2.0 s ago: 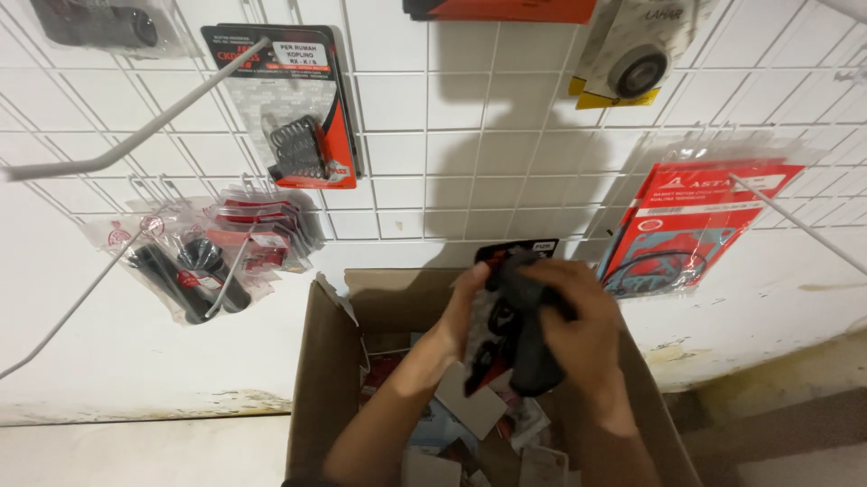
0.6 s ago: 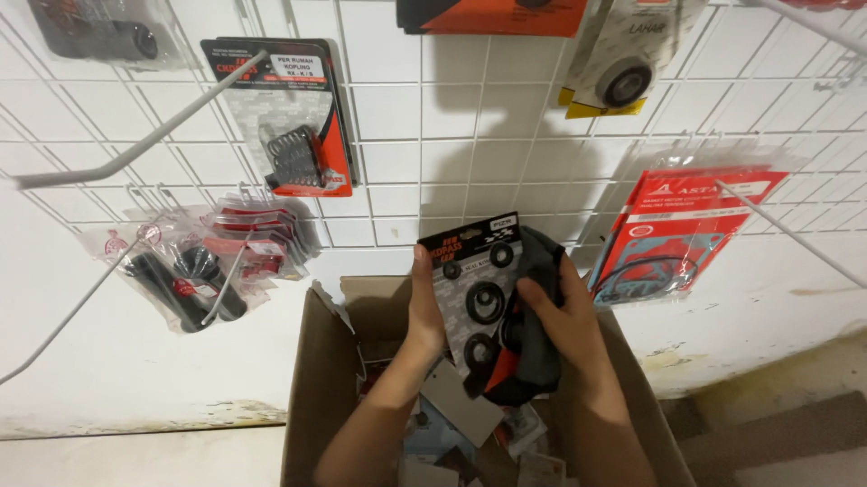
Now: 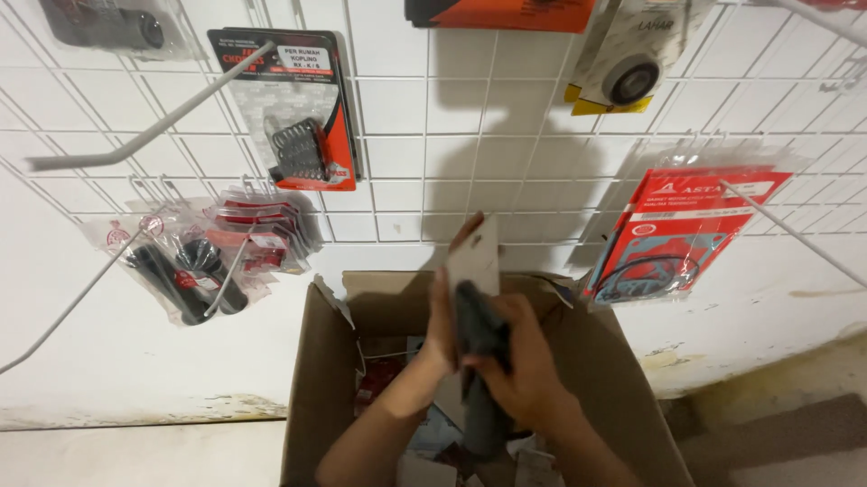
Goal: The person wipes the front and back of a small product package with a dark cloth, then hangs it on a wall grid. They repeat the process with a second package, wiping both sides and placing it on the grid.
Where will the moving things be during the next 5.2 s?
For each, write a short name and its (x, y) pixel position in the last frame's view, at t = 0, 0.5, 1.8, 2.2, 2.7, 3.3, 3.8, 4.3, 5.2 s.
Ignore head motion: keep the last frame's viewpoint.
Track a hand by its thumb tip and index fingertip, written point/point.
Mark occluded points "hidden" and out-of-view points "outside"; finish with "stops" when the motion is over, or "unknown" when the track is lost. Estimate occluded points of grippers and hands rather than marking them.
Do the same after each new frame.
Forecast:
oil seal package with white card back: (474, 277) (486, 278) (500, 302) (503, 274) (488, 307) (465, 303) (433, 286) (423, 283) (439, 283)
dark gray cloth: (482, 354) (471, 334) (507, 329) (491, 340) (496, 331) (502, 316) (480, 323) (456, 341) (454, 366)
left hand: (490, 333)/(446, 273) (418, 284)/(491, 224) (504, 324)/(517, 248) (474, 304)/(512, 247) (466, 299)/(506, 276) (412, 279)/(494, 229) (357, 265)/(442, 203) (339, 253)/(431, 199) (362, 259)/(451, 206)
right hand: (466, 359)/(482, 300) (482, 342)/(477, 298) (508, 322)/(511, 285) (482, 337)/(488, 302) (499, 323)/(508, 289) (500, 306)/(506, 271) (489, 328)/(481, 286) (488, 363)/(443, 348) (482, 389)/(439, 375)

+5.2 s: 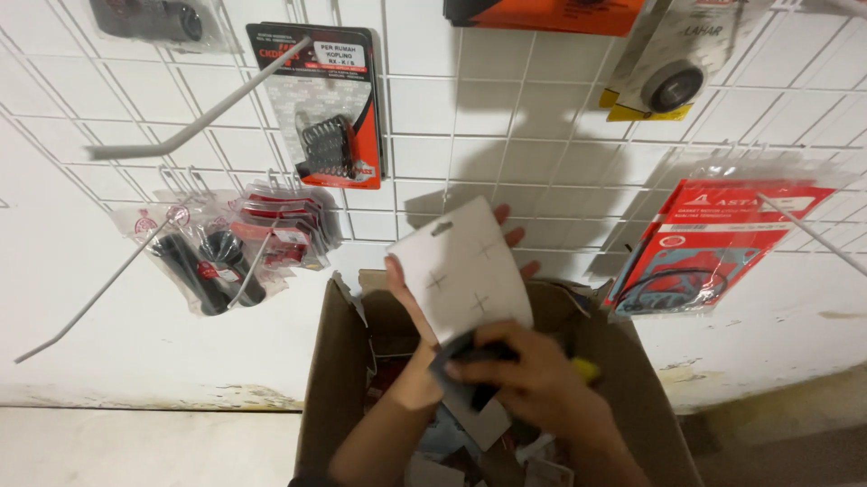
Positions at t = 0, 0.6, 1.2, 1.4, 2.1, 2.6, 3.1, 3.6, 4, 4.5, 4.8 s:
oil seal package with white card back: (463, 281) (485, 292) (502, 308) (507, 298) (507, 315) (515, 317) (521, 317) (502, 318) (514, 320) (504, 324) (518, 320)
dark gray cloth: (474, 365) (511, 327) (538, 323) (494, 346) (533, 327) (518, 336) (510, 341) (514, 338) (509, 342) (532, 330) (511, 344)
left hand: (388, 254)/(479, 205) (420, 268)/(533, 228) (471, 256)/(557, 242) (456, 280)/(549, 250) (458, 259)/(551, 258) (484, 296)/(535, 293) (479, 295)/(539, 305) (474, 293)/(511, 278) (479, 290)/(533, 306) (475, 288)/(547, 277) (480, 295)/(535, 297)
right hand: (501, 390)/(459, 374) (533, 343)/(502, 313) (553, 319)/(536, 273) (512, 356)/(479, 325) (546, 325)/(540, 279) (533, 346)/(526, 296) (518, 353)/(513, 305) (530, 342)/(524, 296) (521, 353)/(514, 304) (541, 327)/(543, 281) (525, 345)/(521, 296)

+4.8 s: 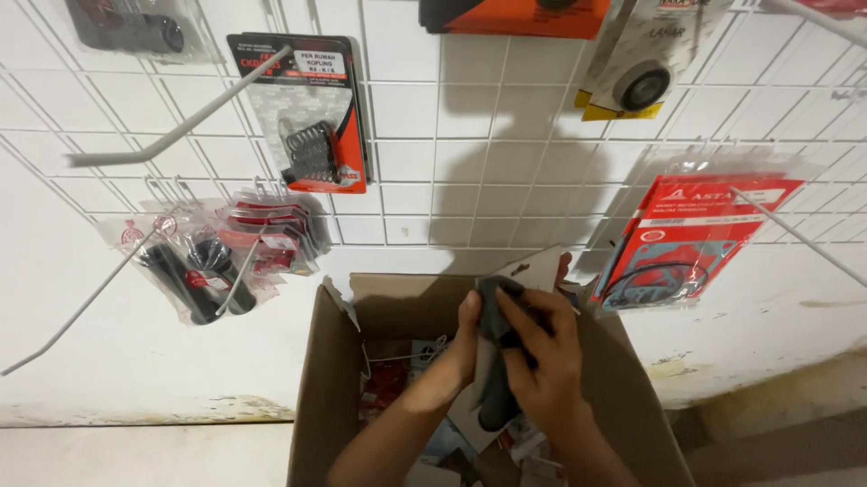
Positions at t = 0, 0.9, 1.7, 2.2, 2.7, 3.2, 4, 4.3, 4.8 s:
oil seal package with white card back: (507, 317) (505, 318) (513, 310) (505, 316) (506, 320) (513, 316) (494, 279) (491, 232) (480, 260)
dark gray cloth: (499, 341) (502, 339) (502, 340) (505, 337) (538, 312) (548, 310) (521, 303) (499, 311) (537, 262)
left hand: (468, 293)/(523, 293) (470, 296)/(525, 305) (481, 303)/(517, 295) (477, 300)/(521, 297) (483, 316)/(536, 243) (493, 317)/(539, 244) (416, 248)/(513, 185) (401, 194)/(504, 134) (380, 219)/(490, 148)
right hand: (513, 341)/(507, 293) (514, 351)/(503, 297) (508, 343)/(507, 298) (519, 339)/(516, 292) (539, 301)/(552, 265) (544, 296)/(556, 265) (515, 297)/(523, 267) (483, 328)/(492, 279) (546, 253)/(540, 224)

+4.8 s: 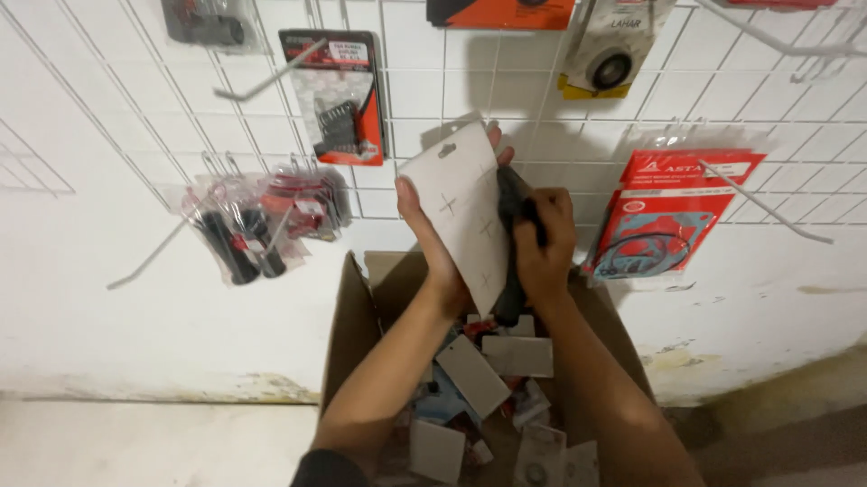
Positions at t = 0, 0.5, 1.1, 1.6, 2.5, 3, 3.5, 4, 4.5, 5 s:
oil seal package with white card back: (463, 216) (468, 214) (460, 234) (484, 213) (469, 258) (485, 266) (491, 276) (497, 284) stops
dark gray cloth: (515, 230) (460, 260) (459, 291) (455, 258) (470, 288) (489, 284) (495, 286) (511, 282) (543, 281) (534, 284)
left hand: (385, 179)/(472, 130) (400, 162)/(468, 193) (414, 168)/(490, 171) (430, 127)/(518, 154) (418, 213)/(505, 214) (439, 208)/(531, 215) (453, 224)/(532, 225) (462, 227)/(543, 225) (449, 225)/(513, 225) (442, 220)/(518, 216)
right hand: (522, 222)/(518, 199) (450, 276)/(450, 234) (444, 322)/(414, 306) (424, 299)/(424, 241) (461, 304)/(453, 267) (471, 303)/(466, 266) (473, 297)/(479, 259) (487, 279)/(493, 248) (532, 255)/(542, 224) (521, 258)/(532, 225)

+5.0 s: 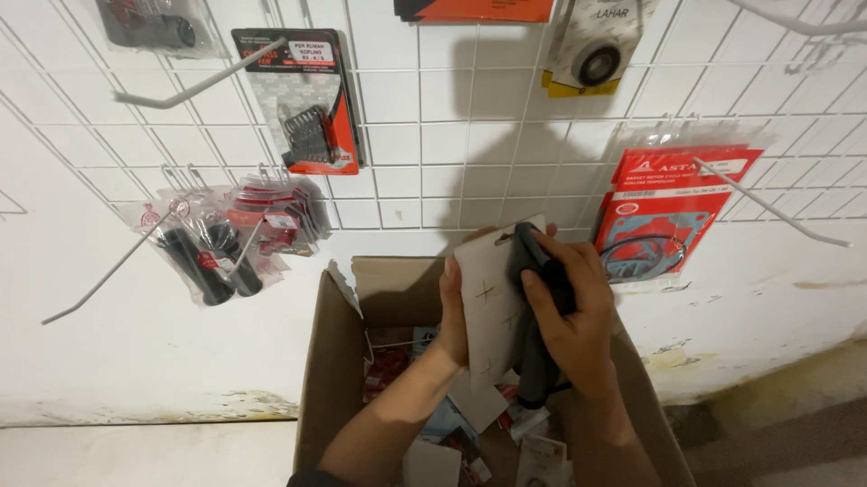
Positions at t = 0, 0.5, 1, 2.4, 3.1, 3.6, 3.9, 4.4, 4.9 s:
oil seal package with white card back: (496, 303) (494, 303) (526, 293) (471, 270) (451, 276) (461, 274) (445, 270) (450, 270) (455, 274)
dark gray cloth: (539, 303) (535, 303) (508, 315) (444, 313) (502, 315) (486, 338) (514, 319) (523, 291) (525, 291)
left hand: (433, 236)/(519, 226) (433, 232)/(522, 219) (477, 252)/(532, 266) (406, 229)/(486, 202) (380, 222)/(476, 195) (389, 227)/(484, 200) (370, 221)/(464, 187) (375, 223)/(468, 187) (380, 230)/(476, 189)
right hand: (523, 274)/(534, 237) (521, 277)/(531, 240) (497, 286)/(507, 253) (434, 336)/(419, 288) (512, 347)/(476, 315) (499, 382)/(465, 351) (531, 344)/(490, 324) (535, 316)/(501, 275) (533, 315)/(503, 272)

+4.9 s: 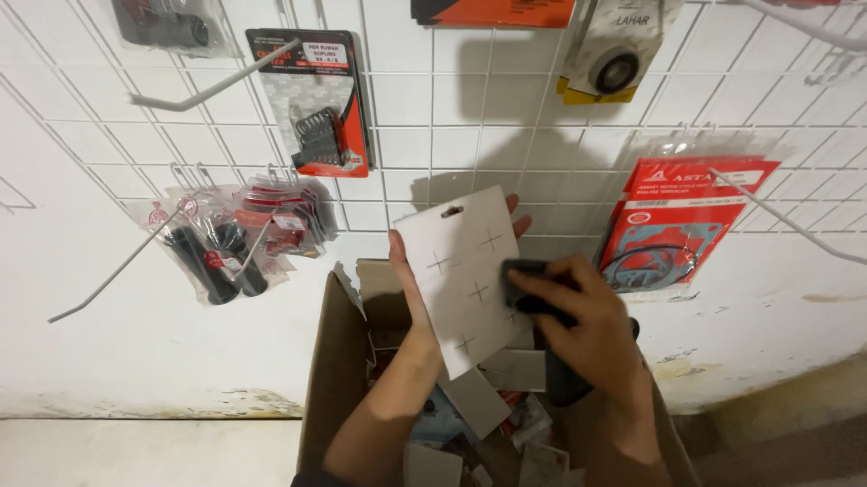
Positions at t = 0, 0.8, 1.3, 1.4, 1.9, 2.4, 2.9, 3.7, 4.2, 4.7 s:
oil seal package with white card back: (466, 279) (491, 286) (497, 280) (503, 280) (527, 289) (528, 292) (507, 309) (506, 311) (520, 304) (529, 312)
dark gray cloth: (536, 298) (532, 308) (511, 318) (500, 326) (508, 327) (512, 322) (537, 302) (533, 306) (555, 291) (566, 297)
left hand: (392, 233)/(489, 193) (422, 251)/(507, 207) (439, 256)/(536, 227) (437, 252)/(540, 226) (472, 278)/(528, 238) (478, 281)/(525, 252) (478, 259)/(539, 225) (492, 237)/(548, 224) (484, 290)/(528, 236) (478, 292)/(538, 243)
right hand: (544, 322)/(515, 277) (511, 293)/(514, 261) (499, 328)/(496, 289) (487, 350)/(474, 303) (496, 322)/(507, 280) (500, 306)/(517, 270) (535, 279)/(542, 246) (531, 283)/(537, 255) (554, 262)/(563, 240) (560, 270)/(578, 245)

